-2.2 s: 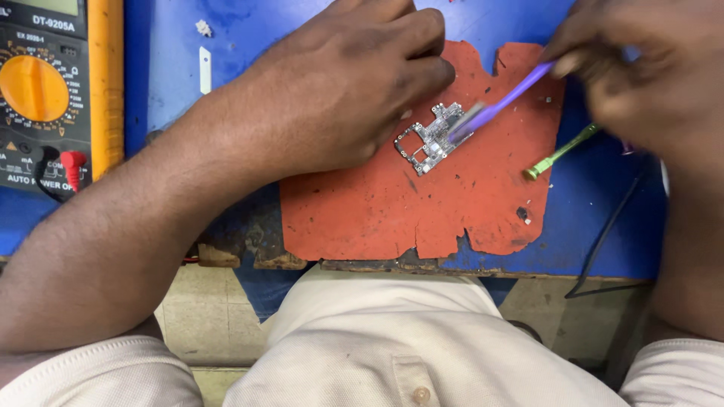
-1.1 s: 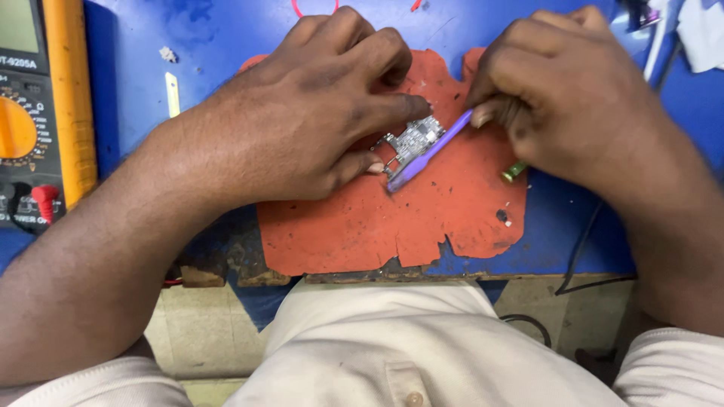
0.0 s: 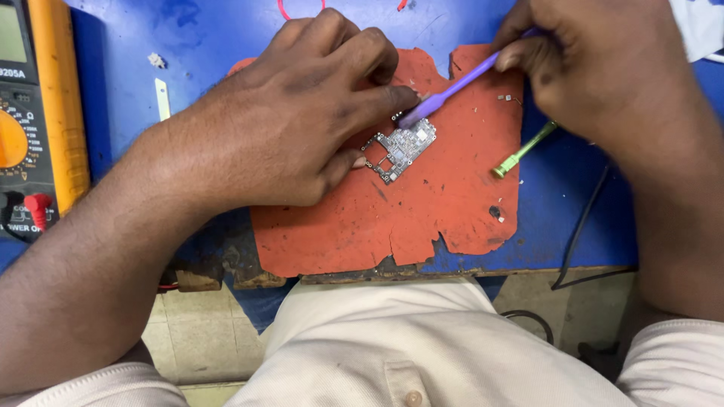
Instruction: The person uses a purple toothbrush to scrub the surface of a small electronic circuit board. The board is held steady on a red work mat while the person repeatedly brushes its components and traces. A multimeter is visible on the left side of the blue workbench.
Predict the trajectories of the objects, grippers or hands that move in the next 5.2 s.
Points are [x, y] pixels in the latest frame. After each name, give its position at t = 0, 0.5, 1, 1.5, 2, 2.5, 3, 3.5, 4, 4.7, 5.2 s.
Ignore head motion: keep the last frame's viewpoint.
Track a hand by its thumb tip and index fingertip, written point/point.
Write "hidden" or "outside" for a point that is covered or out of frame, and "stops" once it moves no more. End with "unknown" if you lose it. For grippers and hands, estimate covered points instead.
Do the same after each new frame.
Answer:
purple toothbrush: [459, 85] [432, 123] [455, 90] [445, 112] [433, 118] [465, 91] [438, 134] [464, 103] [443, 134] [462, 85] [428, 126]
right hand: [477, 78]/[481, 74] [481, 99]/[484, 87] [503, 53]/[502, 58] [498, 86]/[498, 69] [491, 88]/[484, 86] [488, 85]/[488, 82] [503, 104]/[491, 100] [503, 65]/[501, 68] [503, 105]/[489, 94] [497, 73]/[487, 74] [500, 62]/[502, 61]

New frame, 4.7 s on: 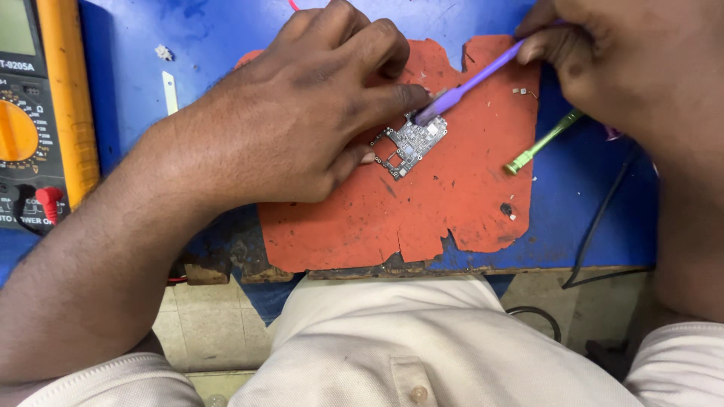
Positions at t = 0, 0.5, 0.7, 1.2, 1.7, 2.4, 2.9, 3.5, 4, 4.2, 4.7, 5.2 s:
purple toothbrush: [476, 80] [440, 123] [460, 93] [462, 94] [435, 125] [445, 118] [453, 105] [463, 97] [463, 116] [449, 131] [482, 97] [444, 144]
right hand: [513, 68]/[503, 69] [517, 56]/[518, 56] [508, 63]/[514, 59] [505, 66]/[517, 51] [497, 87]/[503, 80] [518, 91]/[501, 85] [526, 66]/[512, 65] [506, 69]/[513, 61] [513, 76]/[514, 69] [495, 97]/[494, 85] [500, 89]/[509, 75] [494, 109]/[504, 103]

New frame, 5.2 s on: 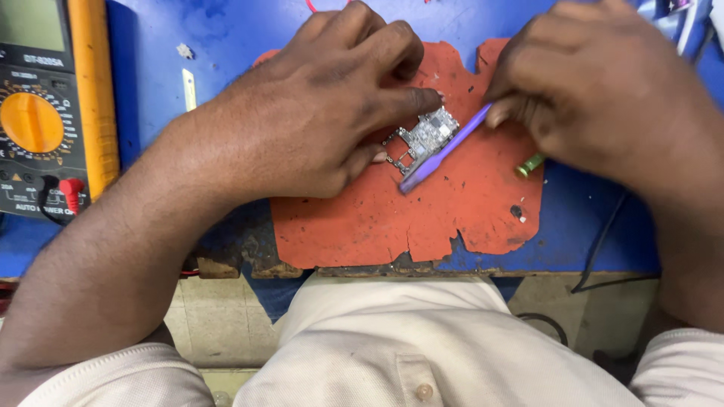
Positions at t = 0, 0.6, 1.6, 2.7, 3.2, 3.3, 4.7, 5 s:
purple toothbrush: [455, 142] [449, 129] [457, 113] [476, 84] [475, 94] [491, 77] [451, 136] [454, 136]
left hand: [370, 152]/[430, 106] [370, 155]/[433, 110] [383, 162]/[433, 104] [379, 159]/[431, 100] [375, 153]/[433, 98] [374, 152]/[433, 100] [372, 160]/[429, 109] [375, 159]/[430, 106]
right hand: [506, 108]/[516, 102] [504, 89]/[510, 83] [510, 78]/[512, 68] [526, 54]/[535, 44] [516, 75]/[531, 59] [528, 52]/[541, 36] [506, 109]/[514, 95] [513, 98]/[524, 84]

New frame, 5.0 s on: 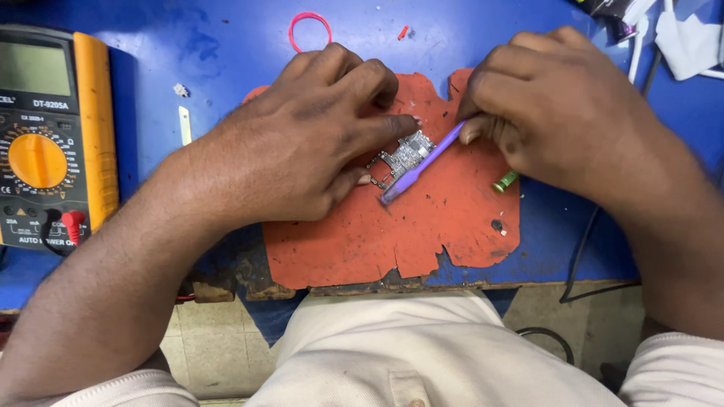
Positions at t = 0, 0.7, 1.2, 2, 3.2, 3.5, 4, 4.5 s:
purple toothbrush: [433, 156] [437, 152] [455, 126] [440, 147] [428, 149] [428, 145] [455, 111] [444, 130]
right hand: [485, 120]/[493, 108] [484, 129]/[497, 115] [495, 99]/[504, 89] [491, 118]/[494, 113] [483, 122]/[494, 116] [485, 108]/[492, 104] [494, 83]/[508, 82] [496, 97]/[497, 91]

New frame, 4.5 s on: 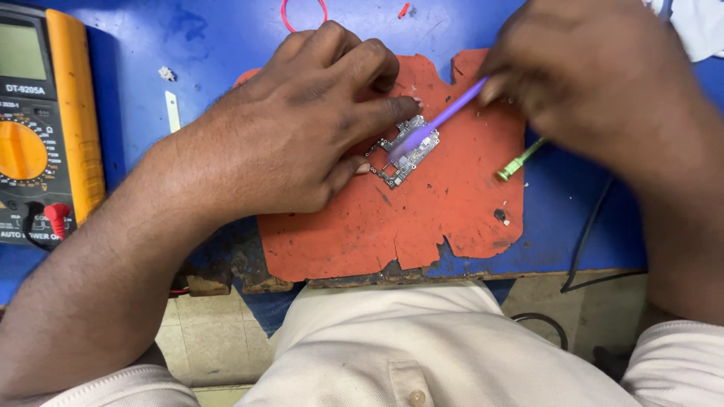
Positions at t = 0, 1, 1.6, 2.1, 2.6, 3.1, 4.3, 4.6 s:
purple toothbrush: [446, 115] [470, 109] [451, 133] [438, 131] [465, 92] [437, 131] [432, 124] [430, 126]
right hand: [500, 80]/[502, 74] [507, 65]/[516, 59] [499, 97]/[500, 83] [501, 95]/[483, 87] [511, 59]/[504, 54] [513, 92]/[488, 91] [490, 85]/[495, 78] [491, 96]/[493, 87]

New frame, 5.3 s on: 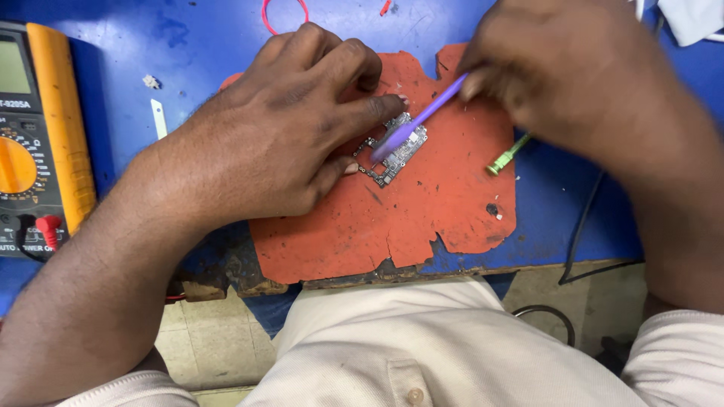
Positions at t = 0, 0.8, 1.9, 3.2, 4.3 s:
purple toothbrush: [427, 114] [439, 95] [417, 125] [428, 133] [458, 93]
right hand: [490, 78]/[481, 69] [486, 58]/[491, 56] [483, 75]/[473, 69] [492, 96]/[475, 94] [504, 50]/[509, 41]

